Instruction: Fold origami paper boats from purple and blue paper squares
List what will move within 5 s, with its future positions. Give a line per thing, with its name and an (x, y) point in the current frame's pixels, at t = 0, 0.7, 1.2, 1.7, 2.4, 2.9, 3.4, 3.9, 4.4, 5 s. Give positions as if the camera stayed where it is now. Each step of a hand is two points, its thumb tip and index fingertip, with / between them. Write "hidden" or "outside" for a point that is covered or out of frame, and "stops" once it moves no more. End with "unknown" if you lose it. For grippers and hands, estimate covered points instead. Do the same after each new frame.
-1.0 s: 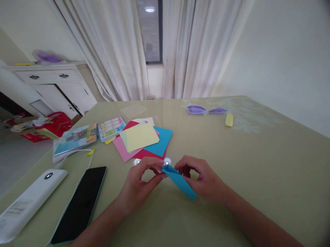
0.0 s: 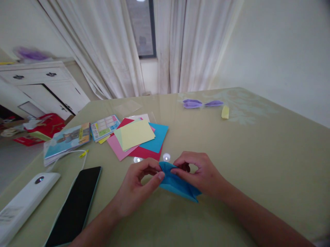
blue folded paper boat: (178, 183) (178, 188) (175, 183) (173, 177) (172, 180) (170, 176) (168, 169) (167, 182) (165, 185) (168, 186)
left hand: (164, 173)/(162, 176) (162, 179)/(169, 170) (159, 174)/(163, 170) (155, 170)/(163, 161) (159, 170)/(167, 160) (153, 164)/(158, 156) (147, 162)/(152, 157) (159, 175)/(162, 167) (162, 178)/(166, 166) (159, 181)/(175, 173)
right hand: (171, 170)/(174, 171) (172, 175)/(168, 173) (175, 186)/(170, 168) (178, 173)/(171, 165) (170, 181)/(167, 166) (176, 177)/(169, 162) (186, 159)/(183, 157) (180, 165)/(179, 165) (178, 170)/(175, 166) (173, 169)/(171, 165)

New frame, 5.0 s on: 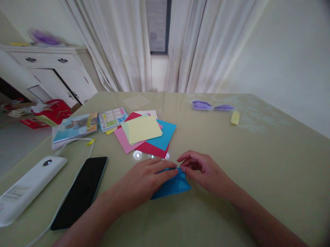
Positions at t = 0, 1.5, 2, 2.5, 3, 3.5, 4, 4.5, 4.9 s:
blue folded paper boat: (173, 185) (172, 164) (172, 165) (173, 168) (175, 166) (175, 172) (178, 185) (172, 177) (171, 170)
left hand: (164, 179)/(181, 173) (155, 146)/(158, 146) (160, 156)/(160, 153) (159, 162)/(156, 158) (156, 154)/(160, 157) (163, 160)/(166, 155) (170, 169)/(174, 167) (163, 165)/(164, 165) (160, 157)/(162, 158)
right hand: (180, 168)/(178, 164) (185, 156)/(186, 161) (187, 156)/(186, 159) (184, 159)/(186, 161) (190, 156)/(185, 155) (184, 159)/(187, 159) (175, 168)/(175, 172) (188, 166)/(191, 171) (188, 156)/(186, 158)

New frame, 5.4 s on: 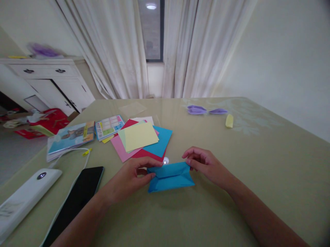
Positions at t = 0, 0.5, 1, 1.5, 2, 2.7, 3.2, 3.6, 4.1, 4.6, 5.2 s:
blue folded paper boat: (171, 177) (170, 175) (168, 167) (168, 164) (171, 159) (170, 160) (171, 159) (172, 161) (172, 165) (171, 160) (169, 159)
left hand: (156, 175)/(162, 166) (155, 166)/(161, 163) (154, 156)/(153, 155) (153, 155)/(145, 159) (154, 161)/(155, 164) (156, 162)/(158, 155) (159, 167)/(164, 155) (159, 171)/(164, 162) (161, 174)/(162, 170) (158, 169)/(161, 169) (157, 168)/(159, 167)
right hand: (184, 159)/(184, 160) (185, 155)/(183, 158) (184, 171)/(185, 163) (188, 162)/(186, 165) (190, 160)/(185, 158) (186, 162)/(181, 159) (186, 160)/(182, 160) (187, 159)/(186, 167) (185, 161)/(186, 169) (180, 169)/(180, 163) (181, 167)/(180, 169)

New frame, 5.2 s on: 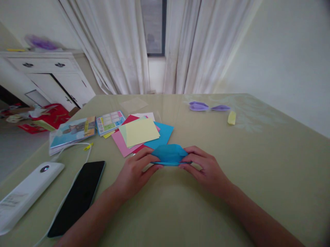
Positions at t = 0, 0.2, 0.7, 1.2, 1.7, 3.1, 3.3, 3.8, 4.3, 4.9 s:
blue folded paper boat: (170, 155) (171, 155) (171, 156) (170, 167) (172, 168) (192, 212) (192, 199) (174, 164) stops
left hand: (158, 163)/(160, 162) (159, 163)/(161, 164) (155, 154)/(156, 153) (159, 170)/(157, 167) (161, 167)/(162, 169) (177, 191)/(178, 179) (176, 194)/(174, 188) (161, 168)/(166, 168) (163, 170)/(165, 172) (163, 165)/(164, 168)
right hand: (182, 163)/(181, 164) (182, 161)/(183, 163) (184, 159)/(186, 162) (183, 167)/(185, 168) (184, 166)/(185, 168) (182, 183)/(182, 195) (182, 182)/(180, 192) (184, 169)/(181, 168) (186, 166)/(181, 166) (189, 166)/(186, 167)

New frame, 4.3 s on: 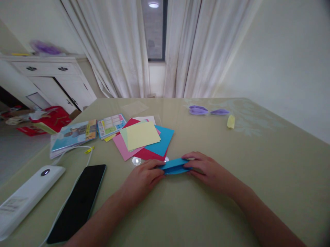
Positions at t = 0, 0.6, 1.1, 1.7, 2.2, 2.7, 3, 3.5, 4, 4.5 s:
left hand: (164, 174)/(165, 175) (164, 168)/(165, 172) (165, 167)/(164, 170) (166, 170)/(161, 171) (161, 166)/(159, 171) (160, 166)/(157, 171) (162, 167)/(158, 170) (163, 172)/(167, 170) (163, 169)/(164, 167) (164, 170)/(166, 172)
right hand: (187, 170)/(181, 170) (189, 170)/(186, 171) (185, 166)/(186, 173) (184, 167)/(184, 170) (191, 174)/(186, 169) (192, 174)/(187, 173) (190, 173)/(187, 172) (184, 171)/(183, 169) (189, 168)/(186, 169) (190, 168)/(189, 169)

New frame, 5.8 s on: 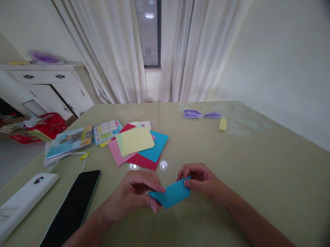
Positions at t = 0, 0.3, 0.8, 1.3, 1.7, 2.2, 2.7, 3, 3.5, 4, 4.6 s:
blue folded paper boat: (172, 193) (176, 188) (178, 189) (178, 184) (175, 194) (171, 187) (172, 183) (172, 185) (173, 182) stops
left hand: (159, 211)/(161, 192) (158, 189)/(160, 186) (156, 184)/(160, 178) (153, 178)/(156, 173) (147, 195)/(146, 190) (155, 194)/(161, 197) (155, 185)/(162, 186) (152, 185)/(161, 186) (152, 183)/(159, 183) (156, 184)/(164, 173) (162, 178)/(168, 184)
right hand: (184, 184)/(187, 182) (190, 188)/(189, 181) (199, 205)/(198, 190) (196, 192)/(198, 188) (195, 196)/(195, 187) (186, 187)/(181, 190) (191, 180)/(187, 184) (193, 184)/(186, 187) (195, 179)/(187, 181) (192, 181)/(184, 182) (184, 185)/(177, 182)

